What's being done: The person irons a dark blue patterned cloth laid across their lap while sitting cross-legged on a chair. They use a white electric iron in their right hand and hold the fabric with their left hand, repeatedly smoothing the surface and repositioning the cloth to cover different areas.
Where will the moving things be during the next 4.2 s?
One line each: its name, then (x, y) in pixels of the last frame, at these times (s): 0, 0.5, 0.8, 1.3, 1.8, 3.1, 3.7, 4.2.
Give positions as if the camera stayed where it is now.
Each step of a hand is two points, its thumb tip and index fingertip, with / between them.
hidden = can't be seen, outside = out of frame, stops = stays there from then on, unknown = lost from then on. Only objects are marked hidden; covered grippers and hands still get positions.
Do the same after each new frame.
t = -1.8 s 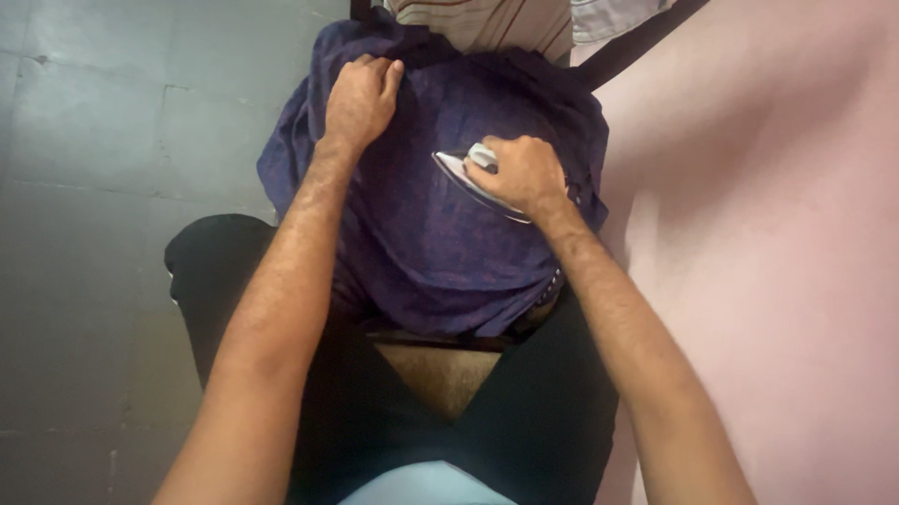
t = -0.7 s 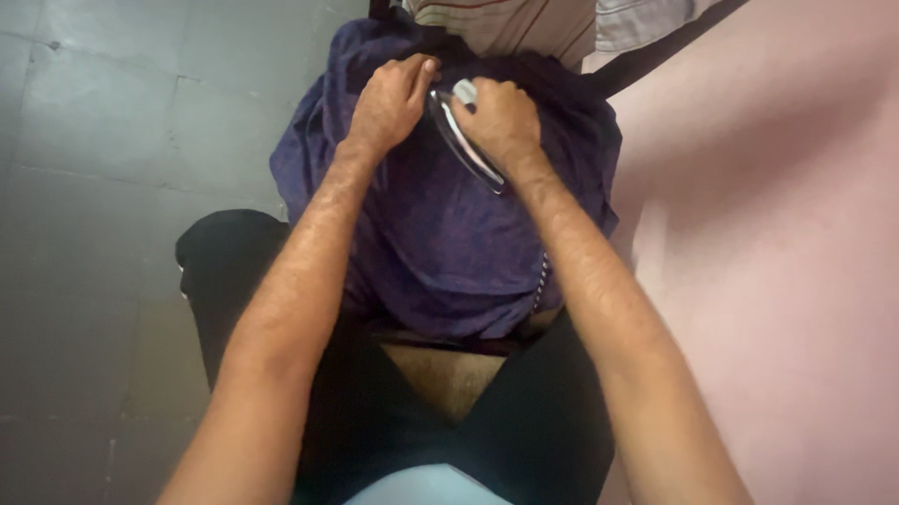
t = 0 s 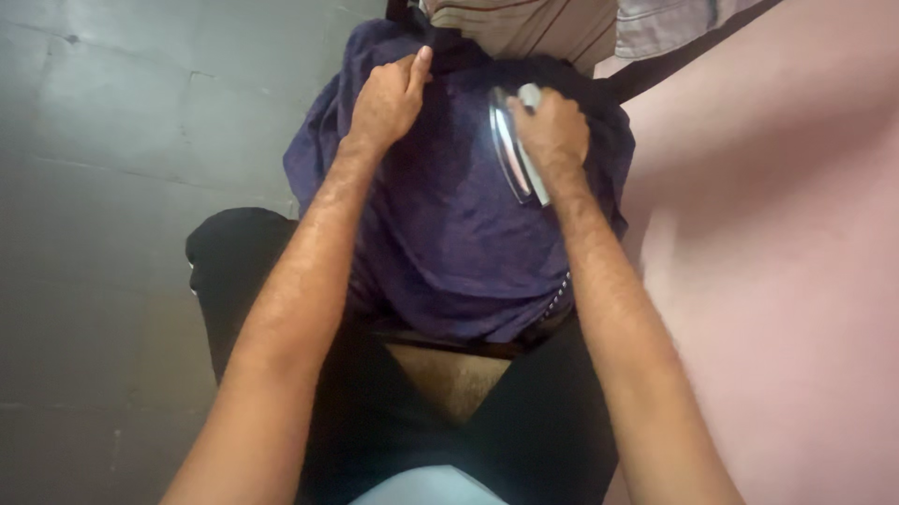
white electric iron: (521, 146) (492, 175) (455, 204) (479, 141) (460, 163) (488, 174) (457, 218) (485, 259)
right hand: (510, 100)/(536, 108) (464, 142)/(486, 139) (424, 205)/(445, 189) (448, 100)/(480, 96) (439, 112)/(458, 120) (462, 144)/(488, 149) (423, 225)/(448, 217) (455, 265)/(482, 261)

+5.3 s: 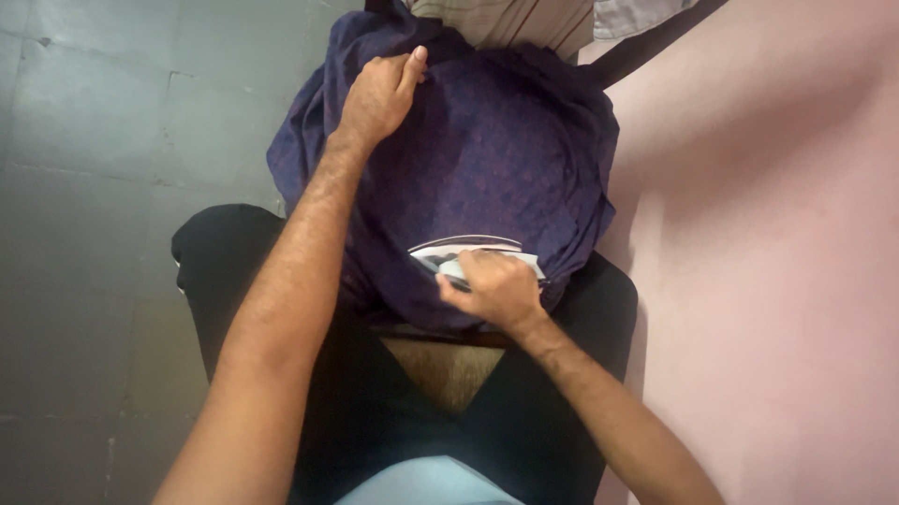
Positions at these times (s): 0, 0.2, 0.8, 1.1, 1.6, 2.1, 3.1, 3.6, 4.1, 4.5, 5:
white electric iron: (475, 261) (492, 241) (484, 187) (462, 223) (507, 227) (509, 170) (525, 201) (514, 147) (469, 199) (505, 202) (529, 150)
left hand: (420, 50)/(420, 75) (421, 51)/(422, 74) (421, 52)/(419, 78) (419, 49)/(419, 72) (421, 50)/(420, 76) (421, 52)/(418, 77) (420, 52)/(419, 77) (418, 53)/(417, 76) (418, 54)/(416, 78) (420, 60)/(416, 83) (438, 76)/(430, 93)
right hand: (441, 276)/(468, 270) (471, 238)/(495, 239) (458, 159)/(483, 163) (428, 230)/(459, 227) (487, 219)/(511, 217) (489, 131)/(514, 138) (510, 173)/(533, 177) (511, 93)/(532, 115) (444, 184)/(468, 187) (500, 162)/(524, 179) (535, 90)/(550, 118)

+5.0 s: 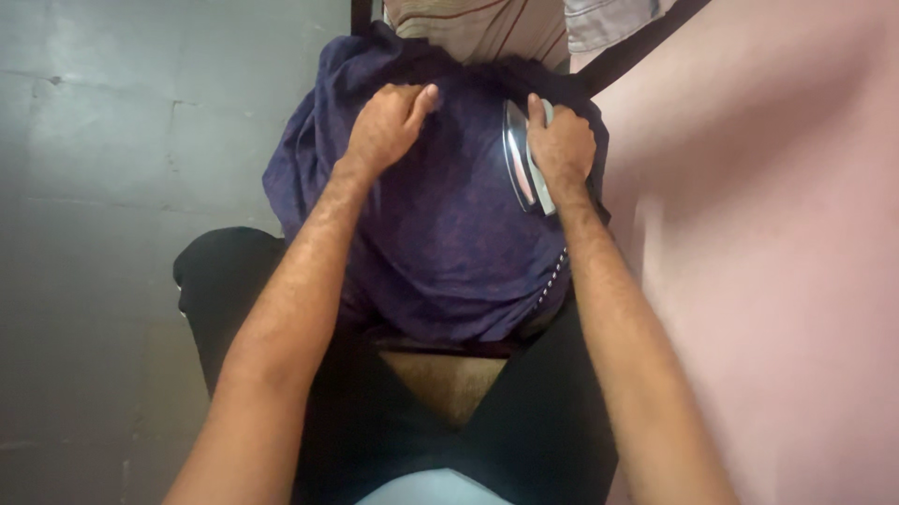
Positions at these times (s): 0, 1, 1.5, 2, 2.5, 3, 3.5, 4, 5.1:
white electric iron: (530, 157) (471, 219) (443, 224) (427, 224) (431, 222) (383, 168) (427, 236) (366, 140) (408, 116)
left hand: (432, 90)/(427, 107) (427, 131)/(429, 123) (414, 189)/(413, 172) (440, 211)/(424, 180) (440, 214)/(418, 174) (390, 141)/(378, 101) (438, 223)/(433, 176) (369, 94)/(351, 69) (420, 86)/(410, 67)
right hand: (532, 98)/(550, 124) (438, 184)/(458, 202) (437, 202)/(449, 212) (430, 204)/(429, 216) (468, 177)/(480, 159) (446, 191)/(468, 151) (485, 181)/(508, 150) stops

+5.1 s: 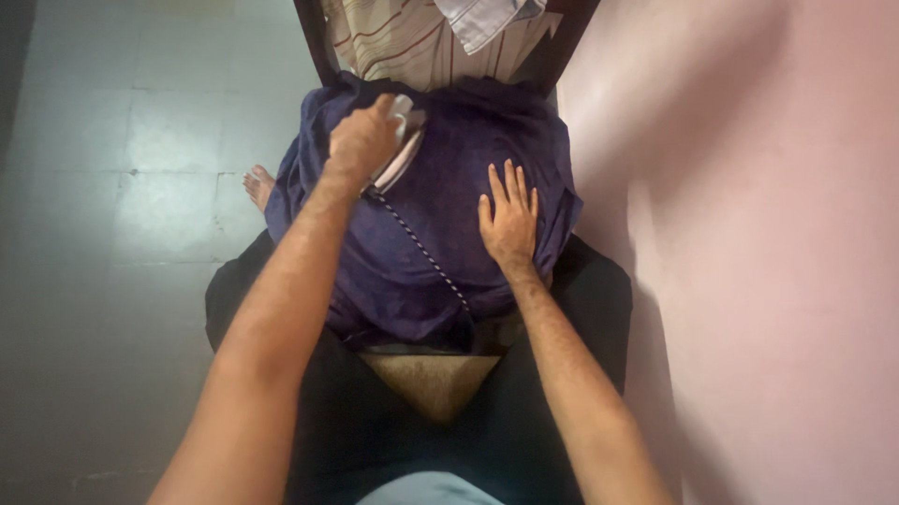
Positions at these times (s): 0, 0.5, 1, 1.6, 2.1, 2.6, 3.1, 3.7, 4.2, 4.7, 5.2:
white electric iron: (392, 150) (363, 210) (414, 258) (385, 174) (375, 221) (427, 231) (452, 222) (453, 224) (469, 199) (452, 244) (473, 198)
left hand: (399, 120)/(389, 106) (360, 186)/(356, 163) (434, 255)/(439, 222) (386, 141)/(369, 136) (374, 190)/(357, 180) (451, 198)/(429, 178) (421, 186)/(423, 180) (393, 205)/(388, 170) (383, 206)/(378, 174) stops
right hand: (483, 198)/(492, 164) (486, 195)/(496, 162) (508, 185)/(514, 163) (495, 194)/(517, 165) (497, 190)/(518, 162) (495, 192)/(516, 166) (514, 168)/(509, 173) (450, 213)/(448, 195) (467, 177)/(482, 171) (426, 230)/(460, 231) (456, 161)/(487, 176)

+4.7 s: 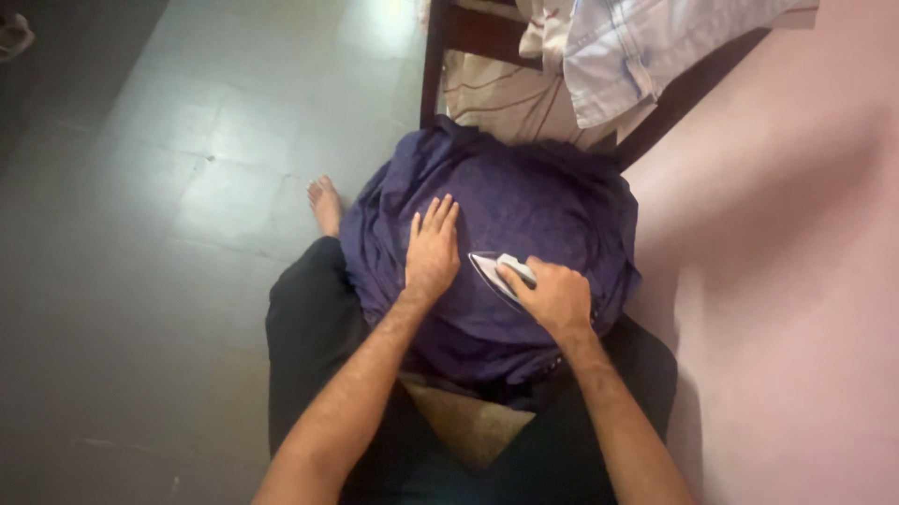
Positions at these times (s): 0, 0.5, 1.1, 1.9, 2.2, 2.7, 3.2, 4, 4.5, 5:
white electric iron: (517, 285) (540, 245) (522, 293) (571, 255) (552, 270) (509, 253) (547, 214) (585, 269) (670, 275) (646, 267)
dark blue patterned cloth: (490, 252) (490, 252) (490, 252) (490, 252) (490, 252) (490, 252) (490, 252) (490, 252) (475, 254) (459, 254)
left hand: (452, 232)/(452, 203) (455, 232)/(456, 204) (456, 231)/(457, 204) (454, 232)/(456, 205) (454, 230)/(454, 202) (448, 232)/(448, 198) (451, 230)/(451, 201) (458, 232)/(455, 201) (561, 365)/(569, 329) (422, 207)/(425, 208)
right hand: (499, 267)/(527, 275) (534, 208)/(556, 228) (502, 280)/(533, 285) (571, 223)/(596, 242) (541, 247)/(570, 258) (492, 234)/(520, 237) (538, 182)/(566, 194) (596, 247)/(612, 265) (687, 281)/(679, 283) (665, 277)/(660, 271)

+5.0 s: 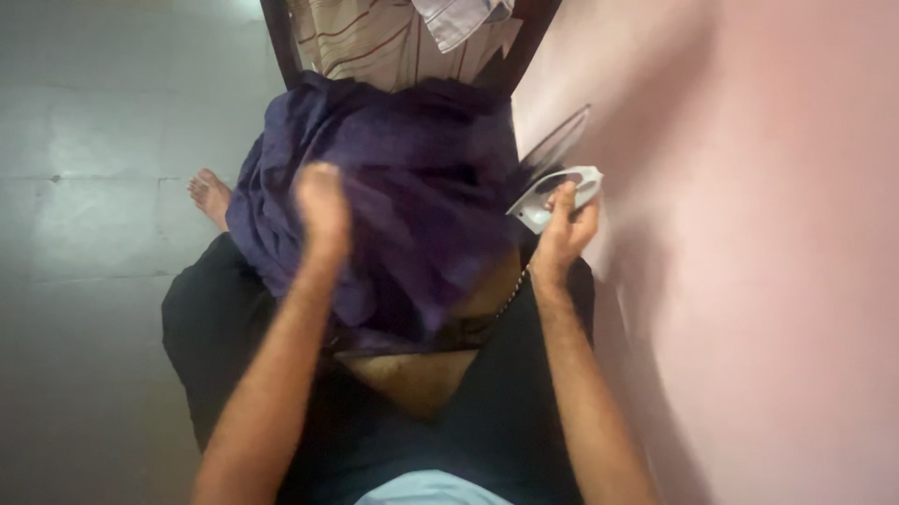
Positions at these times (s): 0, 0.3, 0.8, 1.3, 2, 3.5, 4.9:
white electric iron: (553, 180) (520, 168) (534, 180) (523, 194) (550, 187) (553, 189) (530, 195)
dark blue patterned cloth: (377, 208) (337, 186) (343, 183) (331, 182) (353, 188) (374, 212) (402, 204)
left hand: (327, 167)/(332, 168) (253, 170)/(252, 168) (368, 181)/(323, 139) (386, 124)/(374, 132) (457, 183)/(448, 190) (488, 194)/(479, 199) (469, 271)/(461, 257)
right hand: (570, 184)/(566, 180) (536, 171)/(530, 173) (541, 190)/(538, 185) (526, 195)/(514, 212) (552, 192)/(537, 206) (555, 201)/(540, 204) (525, 206)/(516, 207)

